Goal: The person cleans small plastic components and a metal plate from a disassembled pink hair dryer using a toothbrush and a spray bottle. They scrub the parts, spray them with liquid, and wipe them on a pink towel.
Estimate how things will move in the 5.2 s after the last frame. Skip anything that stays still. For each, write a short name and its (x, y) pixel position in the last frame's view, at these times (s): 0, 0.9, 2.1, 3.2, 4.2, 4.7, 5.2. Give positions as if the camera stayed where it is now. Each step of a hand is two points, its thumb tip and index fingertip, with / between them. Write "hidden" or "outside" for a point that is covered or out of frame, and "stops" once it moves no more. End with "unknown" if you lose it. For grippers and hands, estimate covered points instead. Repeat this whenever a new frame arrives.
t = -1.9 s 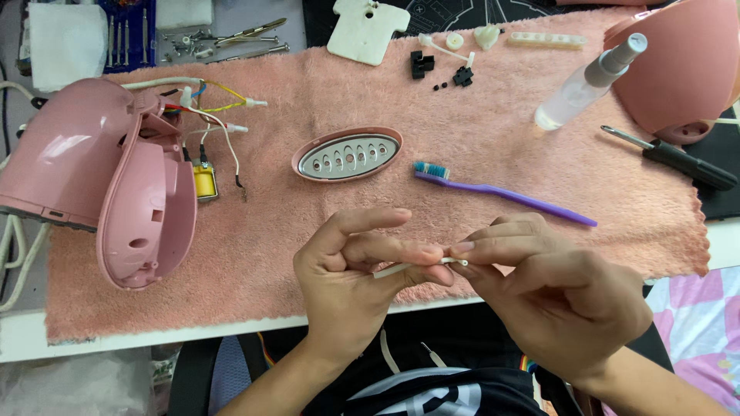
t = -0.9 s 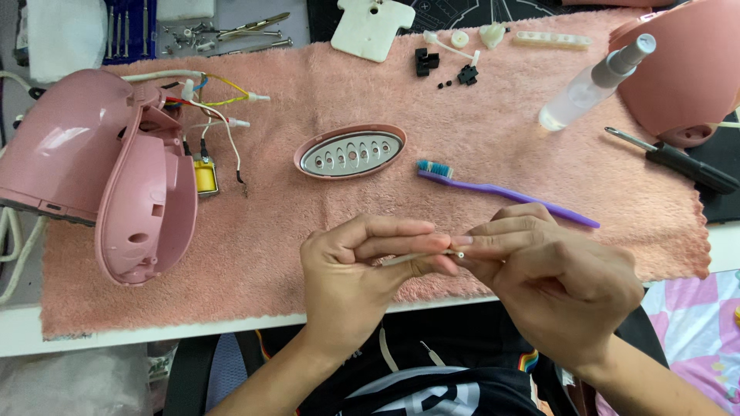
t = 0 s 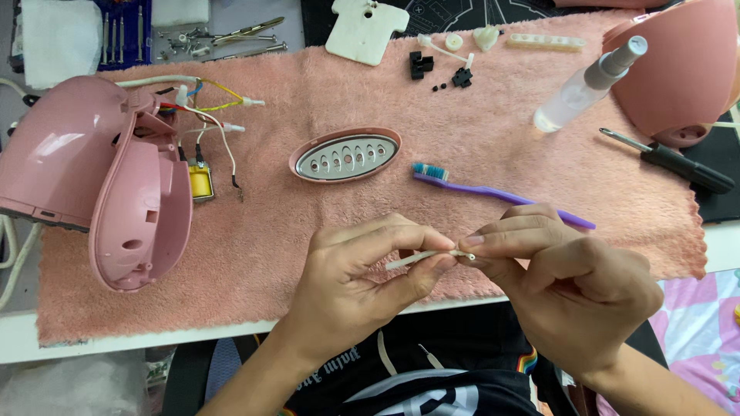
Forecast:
thin white plastic tube: (430, 254) (431, 256) (425, 254) (434, 244) hidden hidden (461, 36)
left hand: (447, 263)/(447, 251) (454, 263)/(452, 250) (444, 263)/(446, 246) (452, 259)/(449, 241) (432, 269)/(436, 256) (345, 271)/(311, 288) (297, 177)/(273, 147)
right hand: (478, 260)/(527, 291) (471, 256)/(542, 307) (469, 258)/(463, 243) (475, 249)/(482, 253) (449, 240)/(463, 264) (483, 26)/(487, 49) (386, 145)/(395, 127)

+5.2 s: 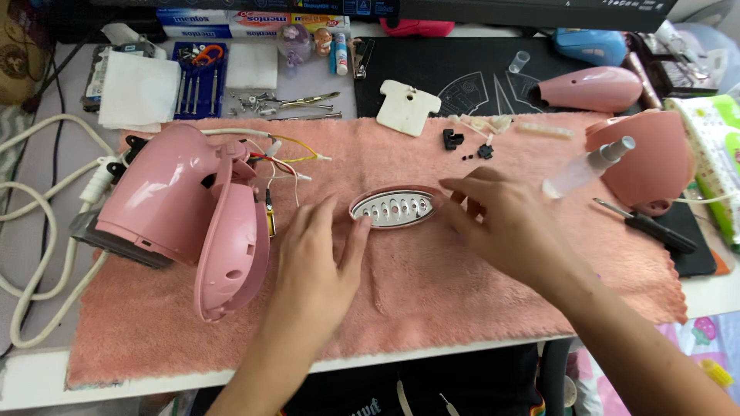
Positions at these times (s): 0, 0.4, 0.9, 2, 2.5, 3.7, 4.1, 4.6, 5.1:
oval perforated metal plate: (393, 209) (416, 220) (435, 254) (437, 255) (435, 250) (461, 261) stops
pink oval plastic ring: (394, 205) (415, 217) (431, 251) (381, 173) stops
purple toothbrush: (542, 243) (542, 243) (542, 243) (534, 243) (583, 238) (590, 247) stops
clear spray bottle: (584, 170) (584, 170) (584, 170) (584, 170) (584, 170) (529, 311) (530, 309) (550, 223) (587, 175)
left hand: (365, 222)/(337, 196) (394, 239)/(397, 208) (391, 276)/(417, 261) (446, 273)/(447, 214) (452, 273)/(444, 209) (459, 251)/(464, 194) (391, 245)/(394, 213) (452, 293)/(437, 225) (480, 321)/(489, 193)
right hand: (438, 200)/(439, 186) (462, 209)/(457, 199) (493, 246)/(477, 247) (528, 255)/(532, 226) (585, 248)/(590, 225) (517, 328)/(489, 266) (513, 323)/(494, 282) (519, 240)/(528, 190) (562, 183)/(573, 142)

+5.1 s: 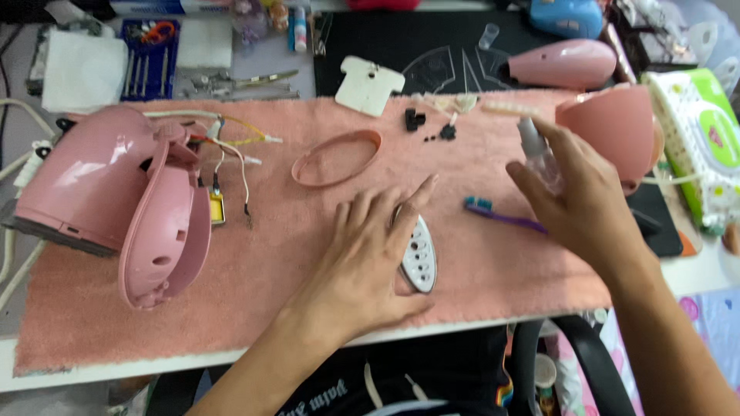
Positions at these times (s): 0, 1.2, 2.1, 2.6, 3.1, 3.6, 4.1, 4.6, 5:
oval perforated metal plate: (416, 250) (416, 250) (393, 240) (398, 239) stops
purple toothbrush: (526, 222) (526, 222) (430, 196) (435, 205) (426, 204) (429, 219) (435, 259) (451, 240) (458, 244)
clear spray bottle: (541, 159) (522, 167) stops
left hand: (430, 309)/(433, 179) (416, 300)/(417, 183) (405, 295)/(375, 171) (406, 291)/(378, 171) (407, 295)/(377, 171) (404, 297)/(385, 176) (413, 308)/(390, 184) (396, 274)/(382, 171) (400, 286)/(387, 176)
right hand: (512, 168)/(526, 126) (516, 183)/(525, 138) (447, 207)/(445, 205) (447, 213)/(449, 215) (439, 217)/(440, 217) (439, 229)/(443, 235) (447, 268)/(437, 261) (459, 248)/(455, 245) (474, 255)/(472, 259)

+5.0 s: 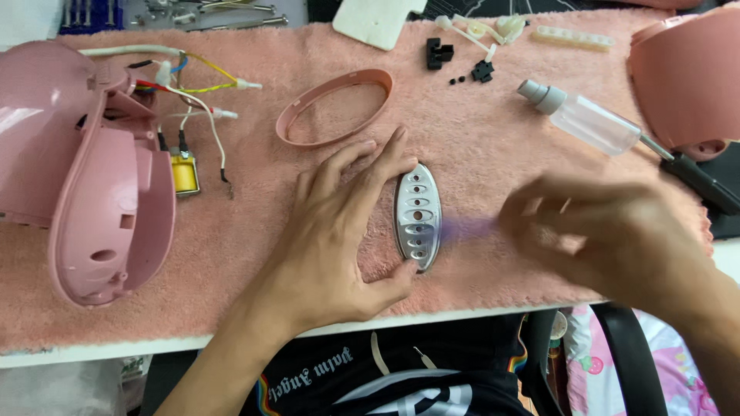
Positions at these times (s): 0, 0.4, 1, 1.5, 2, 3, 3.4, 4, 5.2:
oval perforated metal plate: (417, 216) (424, 213) (430, 214) (428, 212) (428, 213) (441, 214) (408, 174) (428, 226) (428, 226)
purple toothbrush: (491, 225) (494, 229) (493, 204) (466, 203) (480, 238) (577, 182) stops
clear spray bottle: (579, 117) (579, 117) (579, 117) (579, 117) (579, 117) (579, 117) (583, 118) (621, 216) (521, 227)
left hand: (414, 272)/(401, 134) (417, 282)/(409, 130) (422, 278)/(417, 129) (419, 277)/(408, 123) (421, 278)/(410, 125) (437, 285)/(458, 107) (361, 154)/(380, 149) (484, 327)/(488, 155) (447, 320)/(402, 109)
right hand: (510, 236)/(506, 240) (514, 245)/(520, 254) (506, 214)/(499, 217) (487, 207)/(490, 210) (491, 251)/(472, 235) (589, 180)/(615, 150) (584, 134)/(596, 87) (586, 233)/(624, 126) (490, 248)/(477, 180)

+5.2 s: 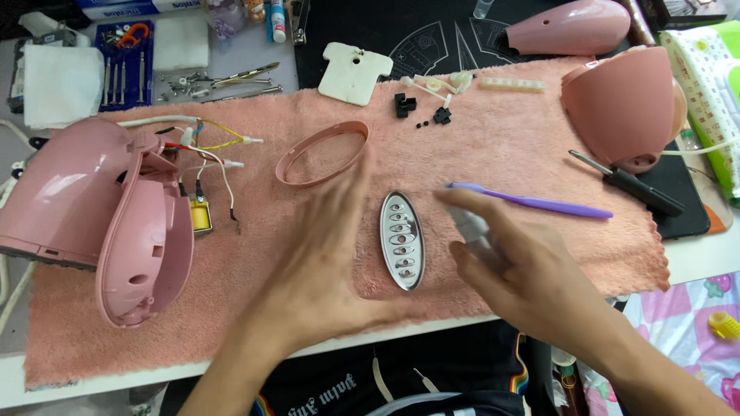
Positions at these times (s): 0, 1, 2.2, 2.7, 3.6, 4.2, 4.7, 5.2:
purple toothbrush: (530, 201) (530, 201) (450, 191) (447, 203) (461, 258) (462, 208) (473, 227) (462, 218)
clear spray bottle: (479, 237) (536, 112) (530, 140) stops
left hand: (426, 323)/(369, 149) (385, 296)/(382, 171) (413, 299)/(380, 167) (412, 300)/(378, 163) (411, 298)/(384, 166) (413, 297)/(390, 171) (413, 299)/(387, 168) (414, 300)/(386, 167)
right hand: (456, 257)/(438, 201) (517, 127)/(512, 68) (451, 193)/(446, 188) (452, 206)/(456, 212) (466, 264)/(453, 259) (462, 213)/(458, 210) (479, 234)/(472, 230) (467, 223)/(480, 226)

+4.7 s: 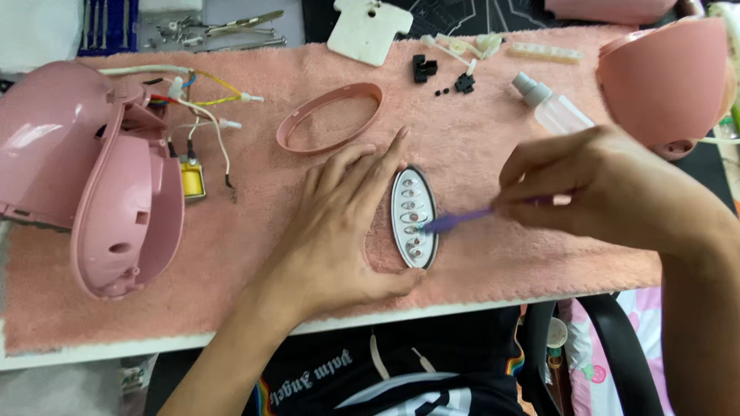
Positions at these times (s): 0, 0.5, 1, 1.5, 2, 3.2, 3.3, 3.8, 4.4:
oval perforated metal plate: (413, 218) (414, 219) (416, 219) (420, 220) (422, 176) (427, 206) (421, 211) (489, 84) (383, 114)
pink oval plastic ring: (330, 118) (330, 118) (330, 118) (330, 118) (330, 118) (330, 118) (330, 118) (345, 118) (312, 153)
purple toothbrush: (495, 209) (484, 199) (471, 206) (487, 244) (559, 210) (573, 208) stops
left hand: (422, 282)/(404, 137) (423, 283)/(404, 135) (423, 283)/(406, 133) (425, 285)/(414, 133) (386, 219)/(397, 106) (377, 192)/(374, 237) (371, 197)/(351, 245) (361, 148)/(342, 42) (333, 168)/(275, 79)
right hand: (501, 217)/(492, 213) (489, 204)/(502, 208) (480, 207)/(503, 223) (490, 251)/(491, 254) (552, 217)/(554, 213) (419, 255)/(435, 208) (418, 242)/(422, 208) (469, 120)/(492, 67) (366, 72)/(386, 33)

